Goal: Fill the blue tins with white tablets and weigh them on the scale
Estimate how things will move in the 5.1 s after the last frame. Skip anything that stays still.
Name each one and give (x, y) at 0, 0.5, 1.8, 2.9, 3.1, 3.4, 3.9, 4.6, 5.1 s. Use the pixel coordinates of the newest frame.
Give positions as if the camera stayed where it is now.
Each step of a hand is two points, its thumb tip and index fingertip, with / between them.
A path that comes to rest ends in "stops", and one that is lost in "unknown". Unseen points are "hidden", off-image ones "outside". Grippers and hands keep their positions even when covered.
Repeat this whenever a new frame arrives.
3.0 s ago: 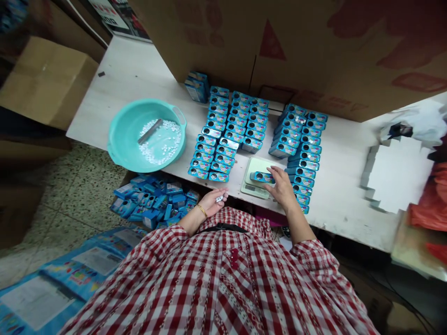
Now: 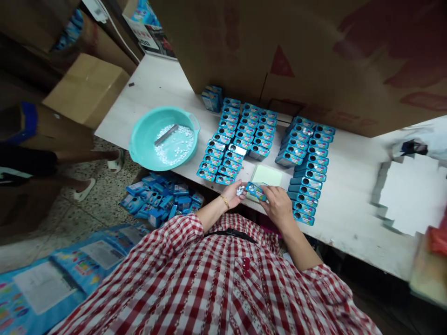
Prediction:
blue tin: (256, 192) (267, 176) (256, 159) stops
blue tin: (290, 159) (290, 159) (289, 161) (285, 186) (285, 186) (283, 185) (272, 186) (280, 185) (283, 190)
handful of white tablets: (241, 191) (233, 193) hidden (243, 215) (244, 212) (246, 201) (252, 194) (259, 186) (263, 186)
left hand: (242, 179)/(246, 184) (237, 184)/(240, 187) (257, 189)/(260, 184) (250, 204)/(252, 208) (248, 203)/(253, 208) (248, 192)/(255, 195) (256, 177)/(264, 179) (264, 179)/(270, 180) (267, 179)/(270, 180)
right hand: (260, 199)/(259, 186) (267, 180)/(270, 172) (292, 165)/(289, 162) (249, 218)/(243, 213) (264, 212)/(262, 204) (291, 191)/(291, 179) (266, 199)/(257, 189) (273, 199)/(263, 189) (280, 198)/(273, 187)

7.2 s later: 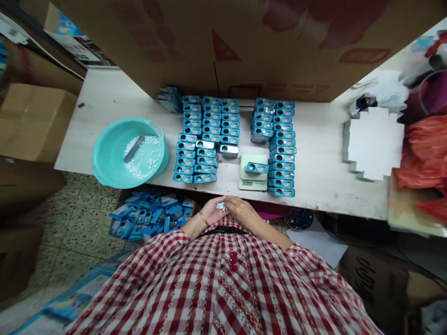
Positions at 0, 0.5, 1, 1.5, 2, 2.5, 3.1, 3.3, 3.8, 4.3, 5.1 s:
blue tin: (256, 167) (256, 167) (251, 169) (243, 177) (224, 157) stops
blue tin: (262, 134) (262, 134) (262, 134) (262, 134) (262, 134) (260, 133) (253, 171) (253, 169) (254, 169) (253, 170) (238, 166)
handful of white tablets: (221, 206) (224, 201) (224, 186) (229, 181) (212, 191) (212, 191) (223, 189) (219, 189) (220, 188) (148, 158) hidden
left hand: (225, 198)/(229, 198) (228, 192)/(231, 194) (228, 179)/(231, 178) (231, 170)/(234, 172) (213, 182)/(216, 184) (212, 182)/(216, 184) (224, 180)/(228, 183) (221, 182)/(223, 183) (219, 180)/(223, 180) (131, 155)/(146, 148) unknown
right hand: (228, 209)/(222, 206) (245, 190)/(243, 180) (254, 175)/(254, 165) (247, 183)/(245, 171) (226, 161)/(225, 153) (260, 135)/(258, 135) (259, 173)/(257, 165) (272, 171)/(272, 162) (264, 171)/(261, 159) (263, 172)/(258, 164) (233, 181)/(224, 175)

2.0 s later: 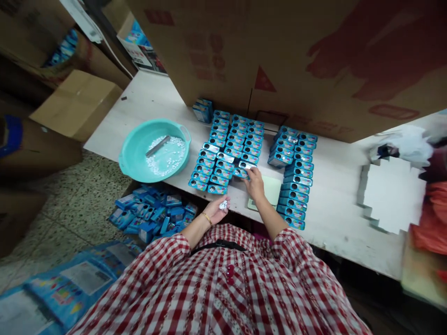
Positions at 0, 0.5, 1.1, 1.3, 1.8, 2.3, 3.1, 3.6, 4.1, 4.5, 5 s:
blue tin: (281, 158) (279, 158) (267, 194) (267, 192) (269, 192) (266, 193) (258, 187) (261, 191) (266, 193) (270, 192) (270, 194)
handful of white tablets: (223, 205) (223, 205) (235, 205) (231, 204) (231, 203) (174, 160) hidden hidden (249, 191) (242, 191) (230, 206)
left hand: (226, 195)/(229, 198) (226, 195)/(229, 198) (238, 197)/(241, 200) (233, 197)/(236, 199) (233, 195)/(236, 196) (161, 154)/(174, 150) unknown
right hand: (243, 178)/(243, 170) (280, 161)/(277, 160) (274, 198)/(272, 189) (287, 199)/(288, 190) (277, 196)/(276, 184) (276, 197)/(272, 187) (250, 202)/(241, 193) (254, 204)/(245, 196) (263, 203)/(255, 192) (274, 198)/(275, 189) (285, 203)/(293, 188)

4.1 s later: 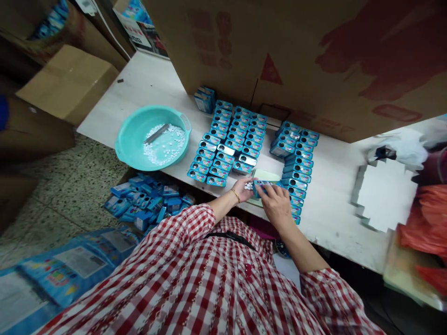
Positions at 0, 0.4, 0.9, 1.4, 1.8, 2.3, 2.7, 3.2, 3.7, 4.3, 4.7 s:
blue tin: (266, 188) (270, 187) (269, 189) (269, 189) (269, 189) (246, 181) (238, 175) stops
blue tin: (282, 148) (282, 148) (282, 148) (282, 148) (282, 148) (282, 148) (282, 148) (282, 148) (281, 147) (265, 184) (269, 185)
handful of white tablets: (249, 185) (242, 185) (229, 199) (229, 201) (234, 202) (223, 199) (225, 193) (228, 193) (218, 192) (230, 197) (225, 199)
left hand: (253, 178)/(257, 178) (243, 178)/(248, 178) (230, 191)/(235, 191) (231, 196)/(236, 192) (236, 201)/(241, 193) (226, 197)/(231, 191) (228, 191)/(233, 184) (231, 191)/(236, 183) (221, 190)/(225, 184) (234, 196)/(238, 190) (229, 195)/(233, 191)
right hand: (262, 197)/(255, 186) (273, 193)/(275, 185) (283, 199)/(292, 184) (298, 198)/(299, 191) (270, 200)/(270, 190) (250, 187)/(249, 177) (239, 186)/(237, 178) (234, 186)/(231, 185) (281, 154)/(281, 148) (269, 189)/(264, 185) (285, 191)/(287, 182)

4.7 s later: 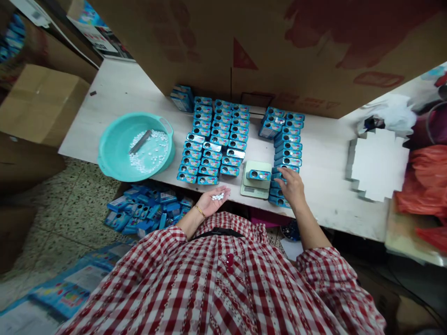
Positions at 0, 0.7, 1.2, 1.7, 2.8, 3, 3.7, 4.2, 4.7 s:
handful of white tablets: (218, 196) (217, 195) (235, 185) (248, 176) hidden hidden hidden hidden (223, 200)
left hand: (221, 191)/(224, 187) (221, 191)/(224, 185) (236, 173)/(244, 175) (249, 174)/(250, 172) (230, 210)/(235, 201) (228, 209)/(233, 202) (222, 202)/(226, 196) (226, 198)/(230, 193) (226, 196)/(231, 193)
right hand: (276, 178)/(277, 168) (263, 178)/(263, 176) (241, 187)/(236, 179) (253, 175)/(249, 173) (228, 211)/(227, 212) (235, 207)/(232, 206) (253, 173)/(249, 172) (265, 174)/(260, 171) (259, 182)/(252, 179)

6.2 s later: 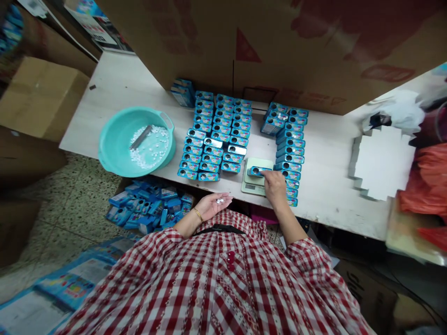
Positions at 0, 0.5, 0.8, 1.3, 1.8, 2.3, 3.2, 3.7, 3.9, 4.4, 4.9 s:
blue tin: (259, 171) (259, 171) (258, 172) (228, 173) stops
blue tin: (272, 125) (272, 125) (272, 125) (272, 125) (271, 128) (259, 176) stops
handful of white tablets: (220, 200) (217, 198) (216, 198) (211, 197) (206, 198) (223, 194) hidden hidden hidden hidden (149, 146)
left hand: (222, 196)/(227, 195) (219, 194)/(224, 192) (217, 192)/(222, 192) (213, 192)/(217, 190) (208, 194)/(212, 191) (224, 186)/(230, 186) (227, 182)/(238, 187) (191, 164)/(194, 162) (160, 154)/(160, 150) (172, 151)/(167, 147) (147, 138)/(147, 142)
right hand: (267, 177)/(260, 172) (266, 178)/(259, 173) (262, 178)/(261, 167) (233, 175)/(233, 166) (274, 129)/(271, 129) (260, 181)/(254, 178) (239, 194)/(235, 193) (266, 180)/(262, 176) (261, 182)/(260, 177) (245, 197)/(245, 191) (237, 200)/(236, 196)

